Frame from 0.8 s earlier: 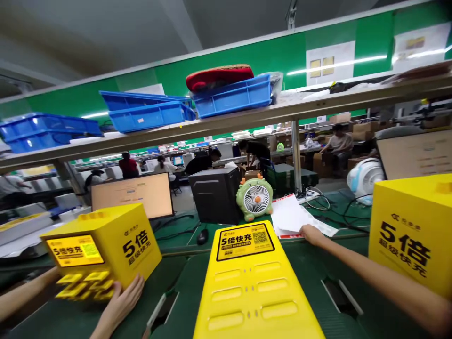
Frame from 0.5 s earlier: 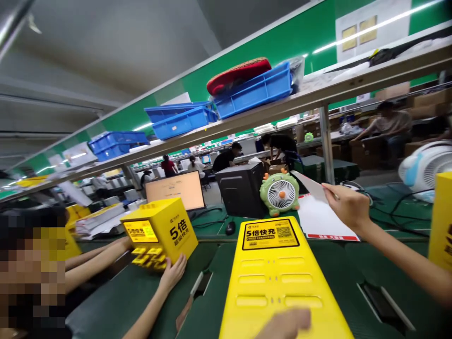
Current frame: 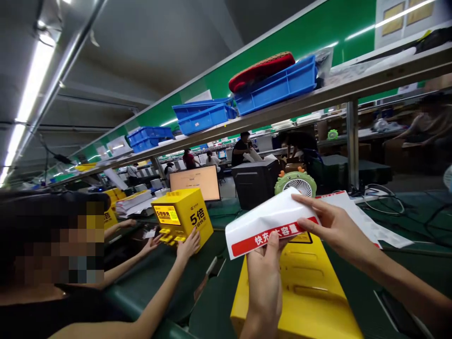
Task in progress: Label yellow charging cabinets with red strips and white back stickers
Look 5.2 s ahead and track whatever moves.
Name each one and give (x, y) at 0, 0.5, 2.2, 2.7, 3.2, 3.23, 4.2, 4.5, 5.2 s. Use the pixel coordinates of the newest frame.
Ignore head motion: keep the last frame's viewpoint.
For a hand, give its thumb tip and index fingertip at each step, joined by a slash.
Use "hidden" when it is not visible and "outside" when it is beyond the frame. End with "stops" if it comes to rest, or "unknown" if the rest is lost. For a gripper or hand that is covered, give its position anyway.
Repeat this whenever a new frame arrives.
red strip label with white text: (274, 235) (276, 246) (253, 322) (263, 276) (268, 256) (270, 254) (291, 237) (295, 243) (294, 245)
white backing paper sheet: (267, 220) (248, 229) (234, 324) hidden hidden hidden hidden hidden hidden
left hand: (277, 227)/(270, 217) (282, 259)/(275, 212) (256, 256)/(248, 218) unknown
right hand: (300, 219)/(294, 196) (275, 237)/(277, 229) (260, 249)/(258, 250) unknown

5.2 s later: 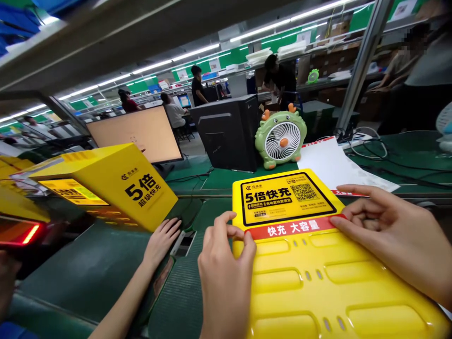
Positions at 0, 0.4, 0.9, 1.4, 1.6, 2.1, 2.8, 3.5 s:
left hand: (245, 234)/(234, 216) (242, 234)/(219, 205) (245, 232)/(216, 207) (244, 232)/(219, 207) (242, 232)/(221, 204) (243, 231)/(226, 204) (244, 228)/(225, 199) (238, 226)/(229, 204)

